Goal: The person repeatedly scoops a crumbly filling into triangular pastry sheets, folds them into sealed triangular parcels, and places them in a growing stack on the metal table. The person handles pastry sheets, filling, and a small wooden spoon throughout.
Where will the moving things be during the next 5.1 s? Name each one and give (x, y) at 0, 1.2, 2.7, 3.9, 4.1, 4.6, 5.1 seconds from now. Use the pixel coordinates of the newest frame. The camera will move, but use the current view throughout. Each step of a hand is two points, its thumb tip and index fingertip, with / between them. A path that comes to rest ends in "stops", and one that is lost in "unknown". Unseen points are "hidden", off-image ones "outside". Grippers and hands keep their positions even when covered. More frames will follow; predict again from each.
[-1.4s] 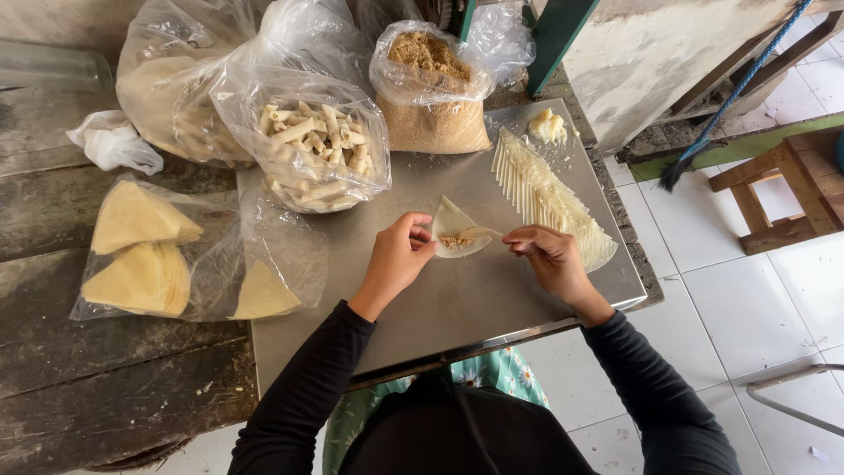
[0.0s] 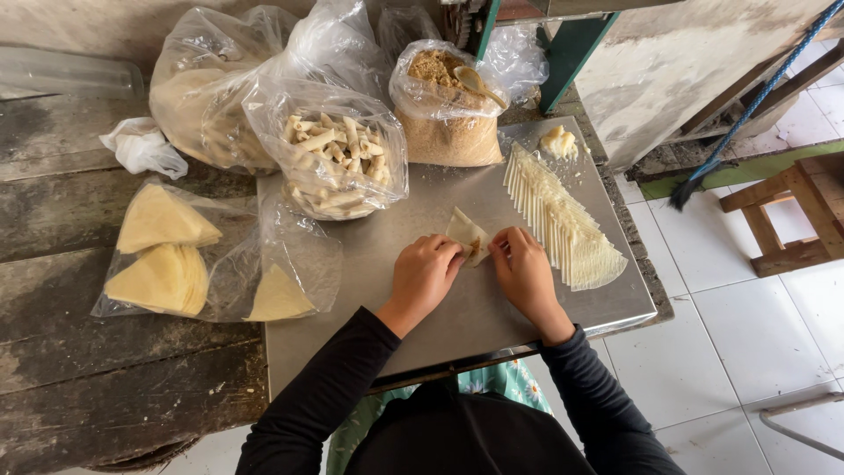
triangular pastry sheet: (467, 237) (461, 234) (464, 246) (432, 148) (334, 101) hidden hidden
left hand: (461, 258)/(458, 254) (461, 247)/(448, 249) (462, 252)/(454, 245) (416, 169)/(410, 166) (344, 115)/(326, 99) (566, 287)/(564, 279) (570, 288)/(568, 283)
right hand: (492, 247)/(497, 244) (465, 242)/(470, 236) (470, 242)/(472, 234) (585, 216)/(578, 215) (585, 280)/(583, 266) (581, 294)/(585, 279) (580, 300)/(581, 278)

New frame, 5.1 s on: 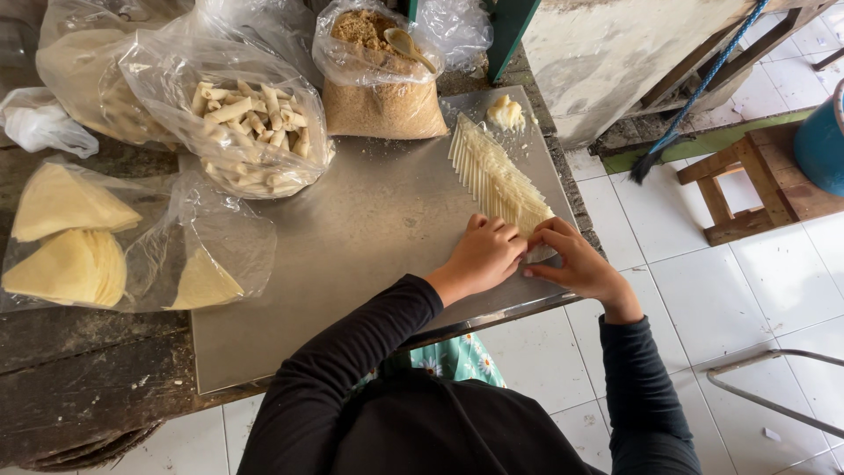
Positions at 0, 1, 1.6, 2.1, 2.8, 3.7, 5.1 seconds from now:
small wooden spoon: (410, 49) (410, 49) (402, 10) (417, 13) (449, 84) (437, 239) (412, 41)
triangular pastry sheet: (538, 249) (410, 207) (413, 217) stops
left hand: (518, 260)/(517, 255) (397, 201)/(395, 192) (394, 223)/(388, 213) (389, 220)/(381, 219) (387, 226)/(384, 217) (391, 231)/(386, 218) (403, 232)/(398, 231)
right hand: (527, 271)/(528, 249) (417, 194)/(420, 181) (419, 4)/outside outside/(428, 3) (492, 71)/(476, 78) (463, 253)/(450, 246) (440, 232)/(447, 229)

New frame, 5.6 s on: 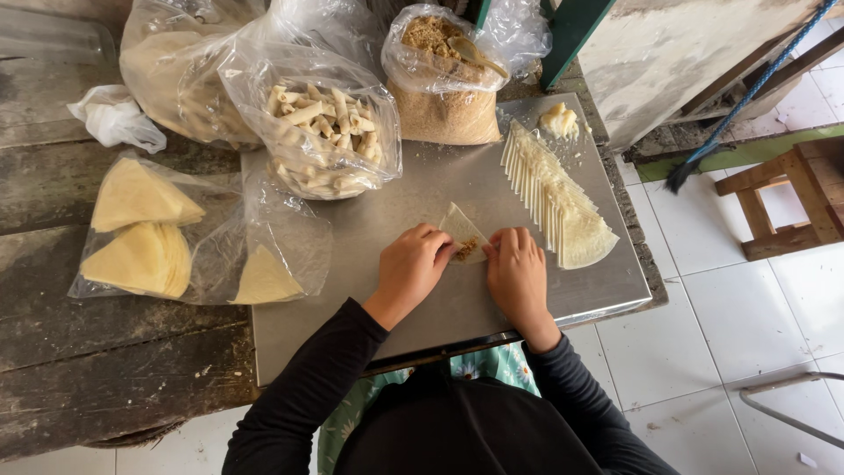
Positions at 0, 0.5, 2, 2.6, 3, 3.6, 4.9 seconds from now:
triangular pastry sheet: (464, 237) (456, 231) (453, 231) (457, 234) (456, 236) (454, 222) hidden
left hand: (454, 247)/(448, 246) (451, 248)/(445, 243) (449, 247)/(443, 244) (458, 243)/(447, 241) (456, 236)/(442, 235) (443, 214)/(433, 198) (522, 224)/(521, 222)
right hand: (488, 245)/(497, 245) (472, 252)/(477, 245) (460, 248)/(462, 240) (466, 243)/(471, 235) (464, 229)/(467, 222) (460, 205)/(469, 192) (573, 280)/(575, 261)

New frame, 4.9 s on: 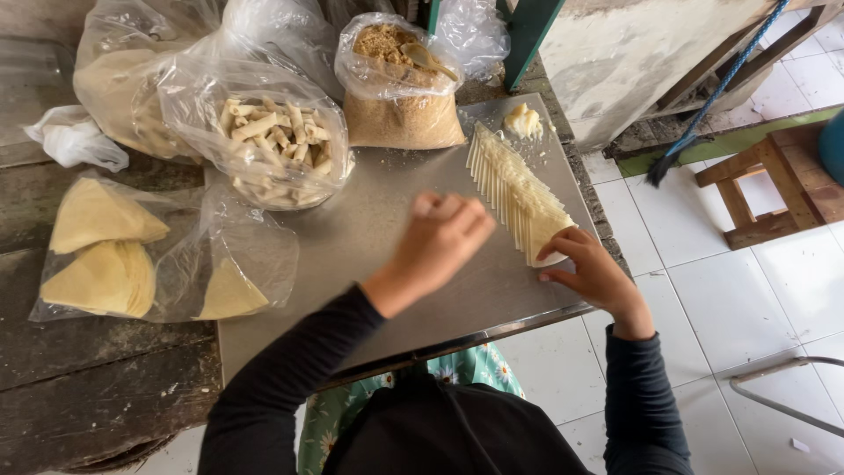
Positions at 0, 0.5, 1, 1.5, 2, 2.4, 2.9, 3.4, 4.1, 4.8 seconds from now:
small wooden spoon: (429, 61) (429, 61) (429, 61) (429, 61) (419, 25) (431, 33) (435, 35) (464, 57) (440, 226) (481, 109)
triangular pastry sheet: (549, 248) (552, 250) (564, 177) (422, 222) (415, 221) (414, 222) (416, 223) stops
left hand: (485, 224)/(484, 222) (532, 256)/(530, 252) (524, 259)/(527, 240) (402, 218)/(393, 205) (399, 223)/(393, 211) (393, 224)/(389, 208) (397, 227)/(390, 210) (397, 232)/(392, 213) stops
right hand: (542, 276)/(543, 258) (548, 257)/(549, 247) (571, 162)/(573, 160) (429, 129)/(448, 118) (437, 13)/(433, 12) outside/(450, 11) (470, 4)/(454, 16) (508, 37)/(489, 45) (465, 223)/(457, 221) (525, 125)/(513, 124)

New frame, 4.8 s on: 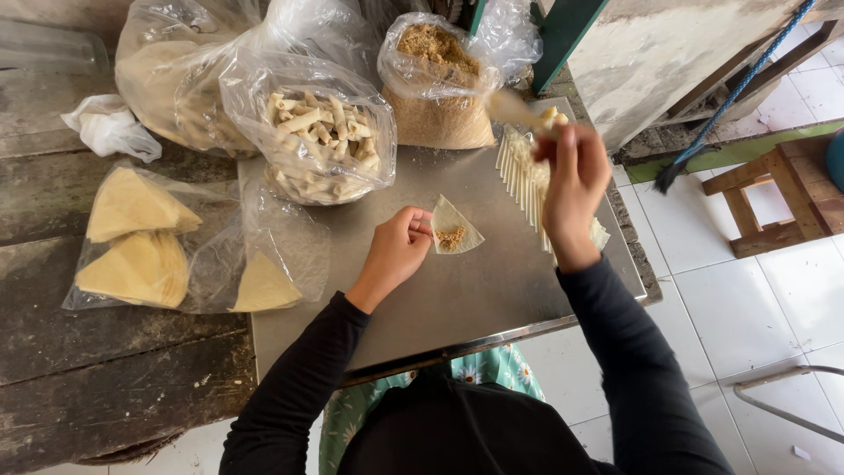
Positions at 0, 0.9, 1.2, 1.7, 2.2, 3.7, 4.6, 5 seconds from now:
small wooden spoon: (522, 115) (468, 54) stops
triangular pastry sheet: (452, 230) (451, 223) (445, 217) (445, 217) (447, 221) (445, 219) (449, 237) (450, 208)
left hand: (425, 234)/(429, 216) (444, 235)/(439, 230) (442, 236)/(438, 230) (441, 241)/(441, 235) (440, 225)/(436, 220) (439, 221)/(432, 221) (438, 237)/(430, 227) (449, 207)/(433, 199)
right hand: (570, 134)/(556, 132) (476, 234)/(481, 230) (458, 233)/(460, 226) (452, 252)/(448, 233) (445, 226)/(453, 218) (453, 218)/(452, 215) (455, 231)/(460, 223) (455, 165)/(459, 163)

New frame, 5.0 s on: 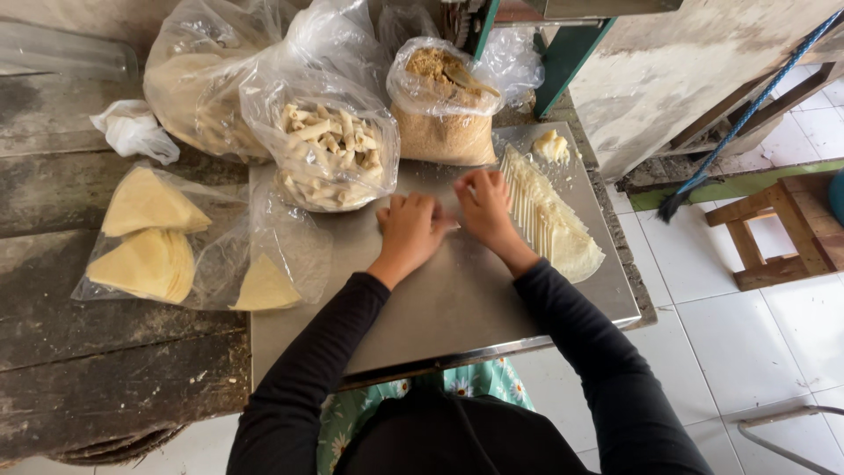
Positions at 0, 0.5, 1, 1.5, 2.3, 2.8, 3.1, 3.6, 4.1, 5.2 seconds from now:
small wooden spoon: (471, 79) (471, 79) (471, 79) (471, 79) (464, 63) (467, 66) (475, 62) (480, 71) (505, 77) (484, 249)
triangular pastry sheet: (451, 226) (364, 101) hidden hidden hidden hidden hidden hidden hidden hidden
triangular pastry sheet: hidden (574, 263) (573, 271) (590, 192) (461, 237) (459, 235) (458, 236) (460, 240) stops
left hand: (451, 225)/(435, 217) (354, 114)/(337, 120) (551, 274)/(560, 263) (559, 293)/(563, 267) (437, 245)/(431, 234) (444, 246)/(435, 242) (439, 243)/(432, 233) (438, 249)/(429, 225) (435, 252)/(425, 225) (439, 252)/(432, 234)
right hand: (457, 185)/(462, 184) (588, 240)/(583, 238) (567, 280)/(567, 276) (606, 176)/(607, 174) (479, 61)/(483, 59) (475, 55)/(474, 55) (517, 47)/(505, 52) (516, 53)/(504, 57) (551, 69)/(537, 72) (518, 262)/(510, 258)

